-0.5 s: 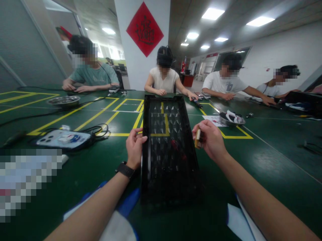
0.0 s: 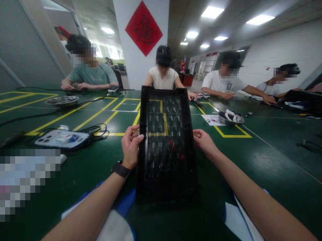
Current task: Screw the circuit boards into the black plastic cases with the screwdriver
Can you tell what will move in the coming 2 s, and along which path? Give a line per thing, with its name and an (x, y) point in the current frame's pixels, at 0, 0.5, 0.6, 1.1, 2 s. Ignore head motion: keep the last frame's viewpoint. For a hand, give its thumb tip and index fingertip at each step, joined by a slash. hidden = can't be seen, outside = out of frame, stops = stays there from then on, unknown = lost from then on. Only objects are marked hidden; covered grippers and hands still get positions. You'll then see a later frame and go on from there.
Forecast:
black plastic case: (167, 141) (167, 135) (167, 132) (168, 132) (167, 135)
left hand: (143, 135)/(141, 128) (144, 131)/(144, 123) (144, 129)/(144, 121) (144, 127)/(146, 118) (141, 128)/(149, 126)
right hand: (190, 136)/(191, 133) (192, 129)/(185, 126) (192, 130)/(188, 122) (191, 130)/(188, 121) (190, 132)/(188, 124)

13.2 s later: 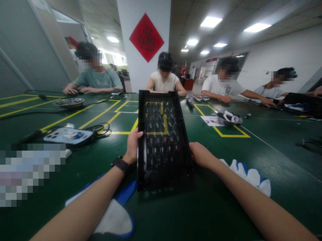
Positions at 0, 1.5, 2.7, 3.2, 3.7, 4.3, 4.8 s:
black plastic case: (163, 139) (167, 152) (168, 159) stops
red-handled screwdriver: hidden (194, 139) (181, 143) (205, 137) (202, 139) (193, 138) (193, 138)
left hand: (143, 132)/(149, 130) (152, 136)/(144, 148) (154, 139)/(154, 138) (160, 151)/(160, 152) (161, 165)/(161, 161) (157, 153)/(153, 151) (157, 149)/(154, 150)
right hand: (187, 153)/(184, 155) (195, 140)/(196, 138) (181, 146)/(180, 139) (210, 129)/(206, 134) (199, 141)/(205, 142) (189, 150)/(193, 147) (191, 147)/(196, 151)

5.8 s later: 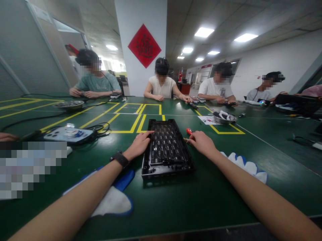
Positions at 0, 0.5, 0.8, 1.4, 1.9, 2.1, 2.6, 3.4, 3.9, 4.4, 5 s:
small circuit board: (187, 140) (181, 128) (193, 128) (185, 136) (161, 163) (160, 165) stops
left hand: (148, 139)/(154, 132) (148, 136)/(152, 125) (148, 136)/(152, 125) (149, 135)/(154, 126) (150, 134)/(153, 125) (151, 135)/(155, 128) (150, 136)/(156, 130) (151, 136)/(157, 132) (151, 136)/(157, 132) (151, 131)/(153, 127) (150, 128)/(153, 129)
right hand: (189, 139)/(191, 141) (186, 129)/(187, 133) (197, 128)/(194, 129) (189, 137)/(185, 141) (170, 161)/(165, 161) (169, 165)/(165, 163) stops

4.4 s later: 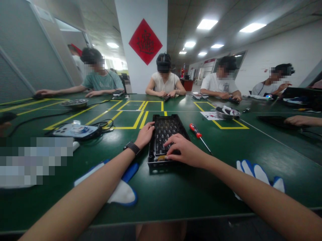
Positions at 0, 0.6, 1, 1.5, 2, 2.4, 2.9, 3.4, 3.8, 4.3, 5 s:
small circuit board: (162, 158) (162, 158) (162, 158) (161, 158) (161, 158) (162, 158) (161, 159) (161, 157) (162, 158) (169, 155) (164, 155)

